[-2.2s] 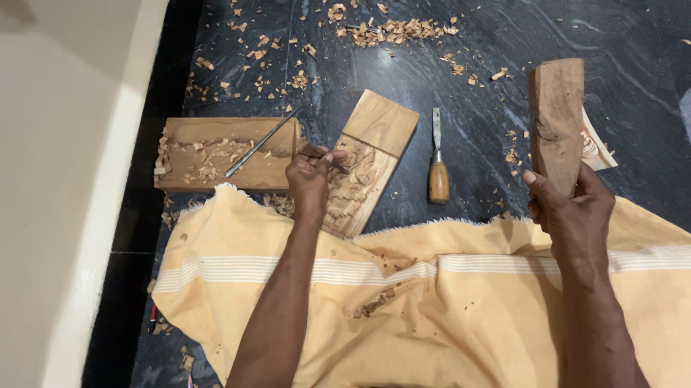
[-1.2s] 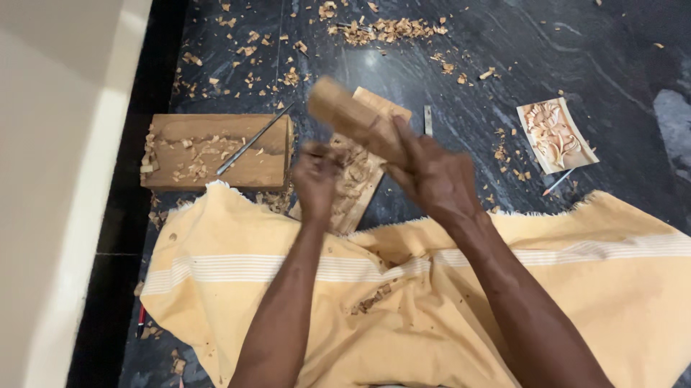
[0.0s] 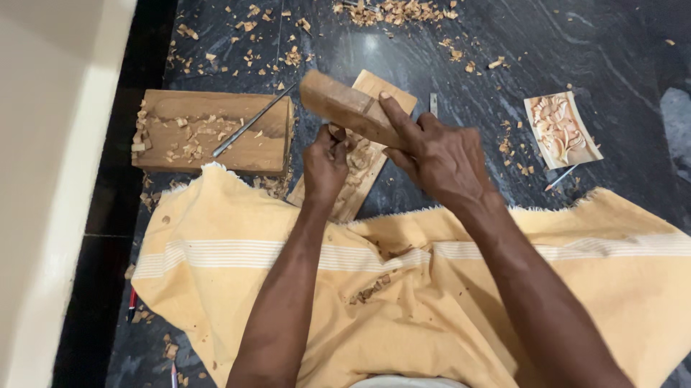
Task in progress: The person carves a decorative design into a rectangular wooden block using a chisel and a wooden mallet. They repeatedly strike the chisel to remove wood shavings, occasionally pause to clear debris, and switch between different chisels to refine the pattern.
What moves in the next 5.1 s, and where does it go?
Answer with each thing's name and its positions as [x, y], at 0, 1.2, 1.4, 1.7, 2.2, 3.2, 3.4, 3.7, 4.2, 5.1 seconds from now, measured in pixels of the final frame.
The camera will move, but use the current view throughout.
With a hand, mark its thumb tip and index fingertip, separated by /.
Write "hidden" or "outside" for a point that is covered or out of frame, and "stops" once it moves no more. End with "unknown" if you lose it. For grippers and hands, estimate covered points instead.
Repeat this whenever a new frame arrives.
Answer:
wooden block mallet: [356, 112] [368, 65] [354, 103] [380, 70] [372, 63] [412, 52] [377, 100] [380, 102] [426, 54] [380, 100]
small dark-handled carving chisel: [338, 135] [334, 133] [339, 133] [324, 134] [336, 135] [346, 127] [353, 122] [344, 125] [342, 123] [355, 121]
left hand: [342, 146]/[345, 134] [340, 141]/[341, 130] [343, 143]/[343, 135] [334, 139]/[335, 135] [342, 140]/[346, 134] [351, 135]/[356, 127] [354, 132]/[358, 127] [349, 132]/[351, 129] [350, 130]/[352, 126] [353, 133]/[357, 131]
right hand: [387, 154]/[387, 100] [389, 129]/[418, 59] [384, 142]/[387, 83] [397, 129]/[421, 60] [388, 125]/[416, 54] [417, 117]/[456, 36] [404, 129]/[409, 67] [403, 148]/[407, 89] [431, 122]/[469, 45] [402, 150]/[408, 92]

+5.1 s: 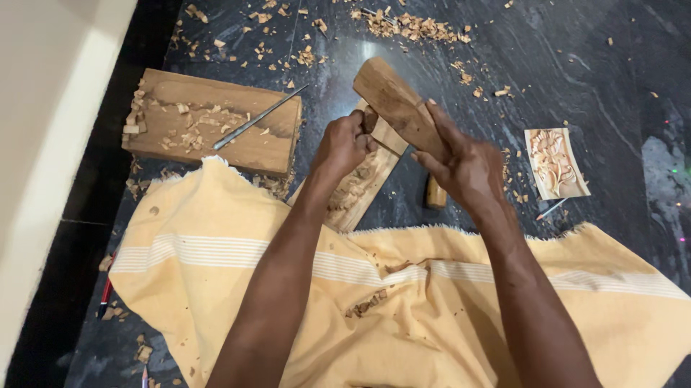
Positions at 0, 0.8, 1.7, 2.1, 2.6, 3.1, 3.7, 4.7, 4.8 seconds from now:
wooden block mallet: [402, 108] [454, 70] [431, 188] [432, 188] [429, 187] [472, 146] [439, 96] [460, 80] [407, 106]
small dark-handled carving chisel: [367, 124] [375, 125] [332, 124] [335, 121] [358, 123] [377, 128] stops
left hand: [363, 136]/[368, 134] [369, 138]/[372, 136] [336, 112]/[329, 110] [341, 119]/[337, 111] [367, 129]/[358, 116] [384, 138]/[380, 119] [386, 140]/[377, 130] [379, 139]/[377, 122] [379, 138]/[376, 124]
right hand: [416, 160]/[432, 104] [443, 130]/[492, 67] [429, 220]/[448, 193] [430, 220]/[450, 192] [428, 222]/[450, 193] [461, 193]/[504, 149] [438, 153]/[473, 102] [445, 136]/[493, 79] [431, 161]/[438, 108]

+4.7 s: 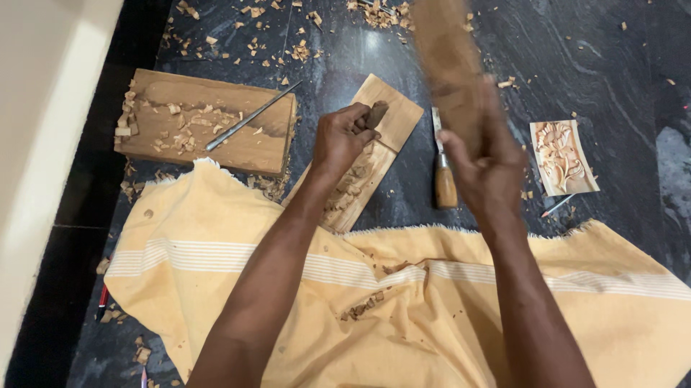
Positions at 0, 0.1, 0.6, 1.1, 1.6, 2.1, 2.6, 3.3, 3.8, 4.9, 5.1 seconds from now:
wooden block mallet: [456, 73] [402, 100] [480, 133] [449, 168] [450, 166] [457, 154] [387, 105] [480, 79] [395, 95] [397, 108] [456, 156]
small dark-handled carving chisel: [373, 121] [372, 121] [338, 118] [323, 103] [333, 113] [344, 115] [354, 123] [336, 119] [341, 127] [341, 124] [307, 111]
left hand: [375, 134]/[372, 117] [376, 133]/[371, 118] [345, 124]/[342, 114] [328, 112]/[321, 99] [344, 122]/[337, 106] [351, 127]/[343, 116] [362, 132]/[355, 119] [347, 131]/[346, 118] [353, 134]/[348, 125] [348, 132]/[346, 125] [320, 110]/[313, 101]
right hand: [441, 132]/[491, 71] [428, 157]/[434, 101] [465, 177]/[511, 132] [440, 207]/[470, 173] [442, 206]/[472, 170] [448, 199]/[484, 158] [410, 158]/[415, 95] [468, 146]/[530, 83] [404, 152]/[432, 87] [409, 167]/[438, 107] [451, 202]/[484, 163]

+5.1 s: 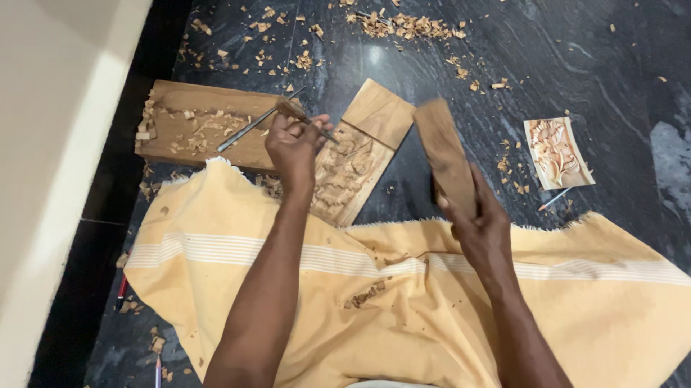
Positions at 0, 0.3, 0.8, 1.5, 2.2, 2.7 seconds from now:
wooden block mallet: [446, 161] [469, 172] [481, 170] [475, 164] [414, 94] [426, 98]
small dark-handled carving chisel: [306, 120] [317, 123] [399, 144] [394, 137] [389, 114] [396, 114]
left hand: [317, 119]/[311, 111] [326, 107]/[324, 98] [431, 138]/[427, 126] [415, 128]/[407, 119] [395, 112]/[393, 111] [405, 116]/[401, 108]
right hand: [442, 204]/[473, 167] [461, 207]/[478, 180] [473, 203]/[480, 189] [467, 199]/[475, 188] [435, 135]/[442, 77] [436, 135]/[457, 88]

